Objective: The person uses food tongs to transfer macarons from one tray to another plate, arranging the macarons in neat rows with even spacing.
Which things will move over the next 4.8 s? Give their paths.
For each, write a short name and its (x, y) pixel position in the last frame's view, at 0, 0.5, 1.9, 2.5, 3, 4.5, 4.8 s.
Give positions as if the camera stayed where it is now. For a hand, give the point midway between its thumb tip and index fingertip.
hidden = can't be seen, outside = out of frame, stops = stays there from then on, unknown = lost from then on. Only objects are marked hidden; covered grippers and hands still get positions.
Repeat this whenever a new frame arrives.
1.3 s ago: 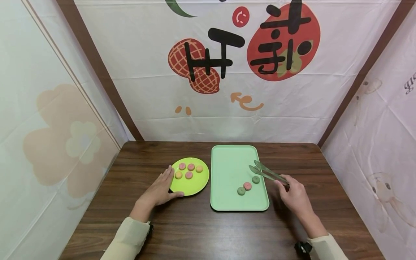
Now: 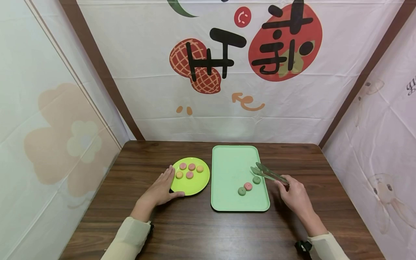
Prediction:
green food tongs: (270, 175) (269, 176) (269, 175) (263, 174) (256, 173) (233, 175) (227, 175)
green macaron: (257, 170) (256, 170) (256, 170) (249, 169) (242, 168) (218, 171) (212, 172)
right hand: (269, 181) (268, 181) (268, 181) (263, 179) (254, 179) (232, 179) (226, 180)

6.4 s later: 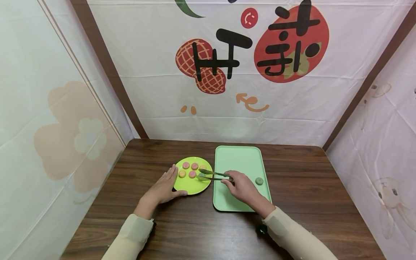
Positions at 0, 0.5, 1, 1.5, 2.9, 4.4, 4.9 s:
green food tongs: (216, 176) (216, 176) (216, 176) (224, 174) (249, 174) (274, 182) (276, 186)
right hand: (214, 178) (213, 178) (215, 178) (222, 177) (248, 179) (273, 186) (275, 190)

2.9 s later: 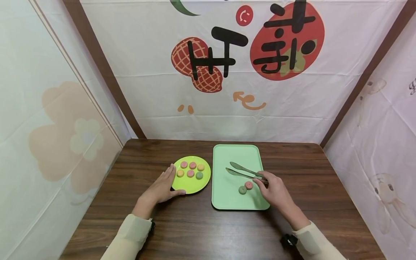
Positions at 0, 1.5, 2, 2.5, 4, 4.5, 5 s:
green food tongs: (247, 173) (271, 180) (273, 183) stops
right hand: (246, 177) (270, 184) (273, 188) (272, 189) (270, 189) (272, 190) (274, 191)

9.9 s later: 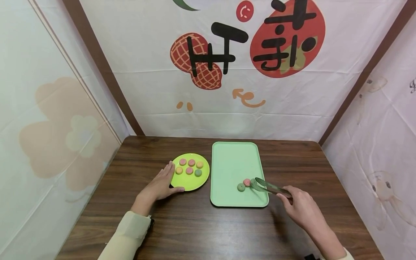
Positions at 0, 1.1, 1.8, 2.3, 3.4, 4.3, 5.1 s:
green food tongs: (270, 188) (259, 180) (247, 177) (237, 175) (212, 175) (200, 177) (193, 178)
green macaron: (254, 182) (241, 174) (230, 172) (219, 170) (195, 172) (182, 176) (178, 177)
right hand: (271, 193) (258, 184) (247, 183) (236, 181) (213, 179) (198, 180) (193, 180)

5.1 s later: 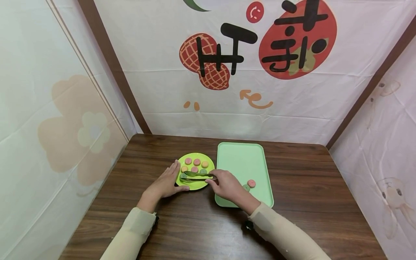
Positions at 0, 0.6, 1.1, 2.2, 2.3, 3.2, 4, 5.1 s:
green food tongs: (199, 178) (198, 177) (197, 177) (200, 175) (202, 173) (230, 173) (250, 178) (263, 185)
right hand: (199, 180) (197, 180) (196, 179) (200, 177) (202, 175) (229, 178) (248, 184) (263, 190)

